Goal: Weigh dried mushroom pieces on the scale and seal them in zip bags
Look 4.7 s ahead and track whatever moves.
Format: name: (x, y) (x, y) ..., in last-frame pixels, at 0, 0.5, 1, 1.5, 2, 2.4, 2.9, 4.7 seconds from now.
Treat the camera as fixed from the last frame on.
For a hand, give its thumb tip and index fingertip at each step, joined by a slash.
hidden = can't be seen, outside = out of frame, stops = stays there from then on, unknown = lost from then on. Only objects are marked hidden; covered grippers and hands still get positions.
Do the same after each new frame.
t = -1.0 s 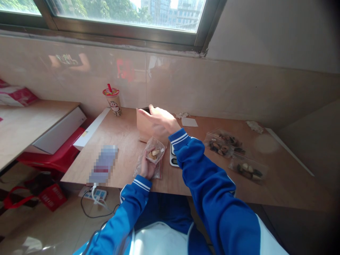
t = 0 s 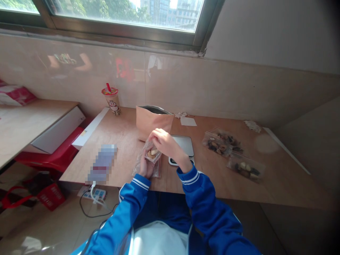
small clear zip bag: (152, 151) (162, 146) (165, 152) (145, 153) (148, 156) (148, 156) (148, 156) (151, 157)
handful of dried mushroom pieces: (152, 153) (164, 149) (167, 157) (174, 137) (150, 106) (152, 106) hidden hidden
left hand: (148, 150)/(153, 146) (156, 152)/(156, 147) (165, 155)/(166, 156) (142, 156)/(143, 156) (143, 156)/(144, 157) (143, 155)/(144, 156) (143, 156)/(144, 157) (148, 158)/(148, 156)
right hand: (153, 136)/(149, 140) (161, 153)/(161, 145) (170, 150)/(164, 147) (179, 130)/(178, 130) (145, 105)/(145, 103) (147, 104)/(153, 104) (146, 107)/(156, 104) (164, 144)/(157, 136)

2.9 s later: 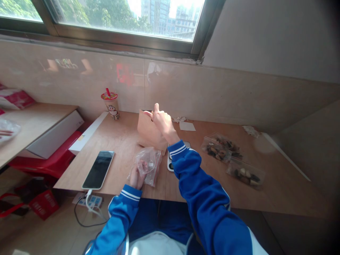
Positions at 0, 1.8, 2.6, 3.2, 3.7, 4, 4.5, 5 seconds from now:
right hand: (145, 112)/(155, 110) (162, 150)/(155, 142) (154, 171)/(161, 158) (155, 172)/(161, 165) (157, 169)/(159, 160) (152, 170)/(151, 155) (145, 172)/(149, 158) (186, 162)/(183, 155)

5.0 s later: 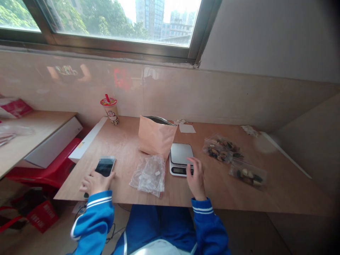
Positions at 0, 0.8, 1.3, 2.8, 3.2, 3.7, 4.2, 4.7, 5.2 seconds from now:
small clear zip bag: (217, 152) (217, 152) (218, 157) (162, 178) (163, 182) (164, 188) (165, 184) (175, 181) (163, 184)
smartphone with charging cable: (103, 173) (98, 176) (88, 183) stops
handful of dried mushroom pieces: hidden hidden (216, 157) hidden hidden hidden hidden (170, 175) (161, 182)
left hand: (113, 171)/(95, 172) (107, 172)/(90, 176) (122, 174)/(121, 170) (163, 176)/(166, 177) (163, 181)/(163, 191) (160, 178)/(159, 189) (156, 178)/(156, 187) (151, 172)/(157, 171) (150, 177)/(163, 170)
right hand: (189, 166)/(186, 159) (219, 153)/(220, 152) (223, 155)/(224, 152) (162, 180)/(160, 181) (163, 183)/(165, 189) (161, 183)/(163, 195) (169, 176)/(171, 186) (187, 169)/(185, 182) (167, 188)/(157, 180)

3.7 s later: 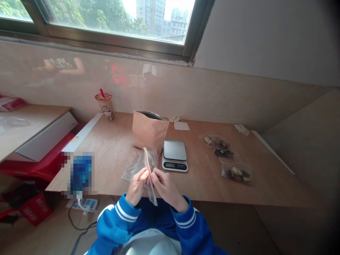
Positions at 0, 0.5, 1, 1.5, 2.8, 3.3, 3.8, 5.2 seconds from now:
small clear zip bag: (150, 176) (152, 173) (160, 169) (151, 172) (145, 158) (141, 158) (142, 158) (147, 150)
handful of dried mushroom pieces: hidden hidden (160, 167) (151, 174) (153, 159) (158, 103) (147, 116) hidden
left hand: (150, 169)/(149, 180) (147, 170)/(146, 178) (142, 165)/(149, 164) (141, 169)/(154, 163) (138, 157)/(146, 153) (136, 158)/(139, 152) (137, 158)/(140, 151) (138, 160)/(139, 151)
right hand: (150, 173)/(152, 185) (159, 168)/(160, 177) (175, 160)/(172, 173) (155, 178)/(146, 171) (150, 162)/(149, 151) (155, 108)/(156, 96) (147, 117)/(142, 114) (148, 157)/(146, 149)

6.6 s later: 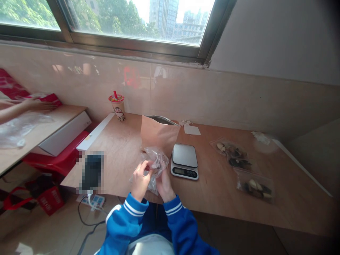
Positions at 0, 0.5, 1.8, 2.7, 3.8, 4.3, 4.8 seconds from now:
small clear zip bag: (157, 161) (160, 161) (148, 164) (148, 164) (160, 162) (165, 171) (157, 167)
few dried mushroom pieces: (158, 167) (160, 169) (157, 120) hidden hidden hidden hidden
left hand: (154, 167)/(154, 165) (157, 169)/(158, 163) (146, 167)/(148, 166) (148, 168)/(147, 164) (158, 169)/(155, 164) (160, 164)/(160, 165) (150, 157)/(149, 157)
right hand: (160, 160)/(158, 157) (160, 162)/(160, 156) (151, 116)/(153, 122) (158, 119)/(157, 116) (164, 155)/(163, 155) (172, 156)/(168, 153) (170, 154)/(163, 156)

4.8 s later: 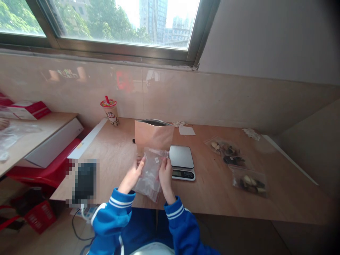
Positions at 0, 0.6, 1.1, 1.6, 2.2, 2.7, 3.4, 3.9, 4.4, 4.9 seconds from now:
brown kraft paper pouch: (154, 137) (154, 137) (154, 137) (154, 137) (150, 148) (149, 146) (150, 144) (150, 139) (154, 133) (154, 132)
small clear zip bag: (151, 172) (151, 183) stops
dark dried mushroom slice: (134, 141) (134, 141) (128, 141) (152, 119) (132, 133) (121, 142) (144, 131) hidden hidden hidden
left hand: (146, 161)/(145, 161) (130, 149)/(130, 140) (131, 139)/(131, 137) (156, 117)/(156, 119) (146, 126)/(148, 127) (123, 145)/(123, 144) (137, 129)/(141, 124) (133, 133)/(140, 128) unknown
right hand: (166, 157)/(159, 159) (163, 167)/(168, 157) (156, 170)/(153, 165) (170, 172)/(165, 170) (158, 157)/(176, 144) (160, 151)/(164, 142) (161, 149)/(165, 140) (158, 141)/(162, 133) (166, 133)/(171, 124) (158, 178)/(159, 166)

